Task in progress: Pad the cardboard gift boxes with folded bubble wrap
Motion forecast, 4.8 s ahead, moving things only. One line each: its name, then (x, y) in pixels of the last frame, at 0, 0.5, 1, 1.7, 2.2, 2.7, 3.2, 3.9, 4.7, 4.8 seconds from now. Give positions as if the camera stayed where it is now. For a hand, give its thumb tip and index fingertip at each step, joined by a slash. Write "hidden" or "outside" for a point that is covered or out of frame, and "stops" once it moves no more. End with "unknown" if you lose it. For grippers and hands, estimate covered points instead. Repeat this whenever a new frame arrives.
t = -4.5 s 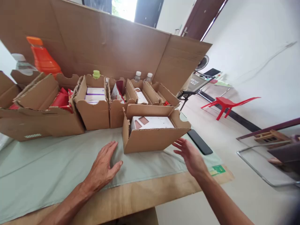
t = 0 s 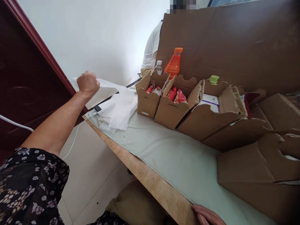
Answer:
strip of bubble wrap: (101, 84) (131, 114) (174, 178) (183, 188) (192, 189) (199, 187) (197, 179) (196, 183) (196, 188) (195, 189)
left hand: (96, 81)/(94, 80) (138, 142)/(135, 143) outside/(185, 215) (184, 189)/(182, 182) (178, 189)/(175, 183) outside/(191, 215) (171, 196)/(178, 182) (178, 199)/(183, 189) (184, 206)/(189, 198) (180, 202)/(188, 200)

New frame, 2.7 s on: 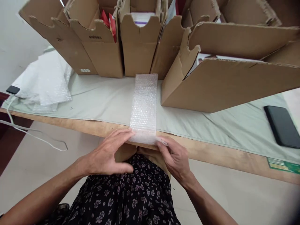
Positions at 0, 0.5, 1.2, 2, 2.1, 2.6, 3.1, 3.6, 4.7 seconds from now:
strip of bubble wrap: (144, 111) (144, 107) (143, 110) (143, 113) (142, 114) (144, 113) (144, 134) (141, 127) (282, 20)
left hand: (133, 161)/(138, 132) (128, 129)/(131, 117) (133, 128)/(136, 120) (135, 130)/(138, 122) (132, 129)/(138, 124) (128, 124)/(126, 114) (138, 133)/(142, 125) (143, 130)/(144, 119) (179, 103)/(173, 75)
right hand: (157, 140)/(150, 137) (151, 142)/(146, 136) (150, 139)/(146, 134) (150, 130)/(146, 123) (151, 131)/(149, 124) (154, 123)/(151, 118) (165, 130)/(161, 118) (144, 142)/(147, 125) outside/(289, 6)

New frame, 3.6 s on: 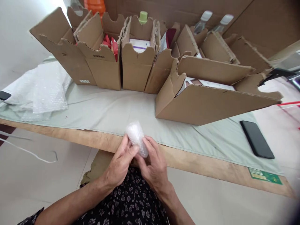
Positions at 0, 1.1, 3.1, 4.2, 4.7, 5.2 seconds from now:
cardboard box with white and brown carton: (209, 94) (209, 94) (221, 121) (191, 116) (223, 139) (261, 165)
strip of bubble wrap: (137, 139) (239, 66) (173, 112) (154, 111) (189, 143) (229, 180)
left hand: (139, 142)/(140, 131) (172, 117)/(165, 92) (165, 144)/(166, 116) (155, 141)/(149, 120) (172, 175)/(187, 161) unknown
right hand: (140, 153)/(144, 136) (259, 54)/(242, 57) (213, 142)/(219, 134) (204, 140)/(207, 128) unknown

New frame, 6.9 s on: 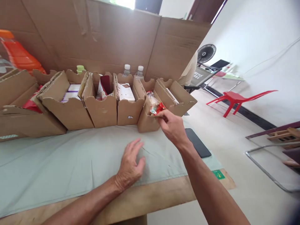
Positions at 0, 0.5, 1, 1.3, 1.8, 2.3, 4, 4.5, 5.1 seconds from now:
cardboard box with red snack packet: (152, 108) (201, 169) (122, 141) (108, 126) (95, 122) stops
strip of bubble wrap: outside outside outside outside outside outside outside (45, 195) (73, 183)
left hand: (141, 158)/(145, 144) (145, 162)/(138, 132) (90, 174)/(79, 152) (85, 155)/(71, 138) (86, 157)/(75, 142) (84, 158)/(73, 142) outside (42, 209)/(51, 196) (44, 190)/(52, 171)
right hand: (158, 117)/(156, 119) (215, 214)/(218, 192) (147, 161)/(147, 155) (139, 140)/(140, 132) unknown

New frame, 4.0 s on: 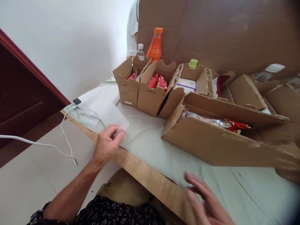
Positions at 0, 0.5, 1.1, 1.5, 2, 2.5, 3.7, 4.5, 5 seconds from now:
strip of bubble wrap: (112, 117) (161, 166) (173, 173) (183, 173) (178, 195) (170, 204) (162, 180) (165, 171) (164, 170)
left hand: (123, 132)/(123, 133) (151, 171)/(158, 167) (145, 156)/(151, 146) (157, 154)/(164, 143) (156, 173)/(170, 175) (168, 188)/(182, 199) (149, 180)/(156, 171) (152, 175)/(154, 167) (155, 167)/(158, 158)
right hand: (178, 190)/(178, 173) (192, 179)/(198, 163) (203, 184)/(206, 169) (216, 189)/(225, 179) outside/(199, 212) outside outside/(159, 215) (169, 201)/(165, 190) (170, 187)/(168, 176)

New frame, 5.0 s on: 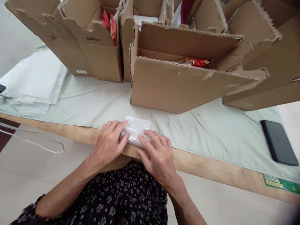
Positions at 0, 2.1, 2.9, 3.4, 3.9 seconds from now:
cardboard box with red snack packet: (187, 70) (187, 70) (158, 74) (234, 135) (265, 149)
strip of bubble wrap: (136, 131) (205, 85) (202, 91) hidden hidden
left hand: (126, 132)/(128, 123) (146, 93)/(136, 67) (131, 119)/(112, 83) (174, 126)/(173, 100) (183, 126)/(187, 100)
right hand: (142, 143)/(139, 135) outside/(296, 67) (207, 115)/(204, 116) (227, 189)/(293, 172) (258, 172)/outside

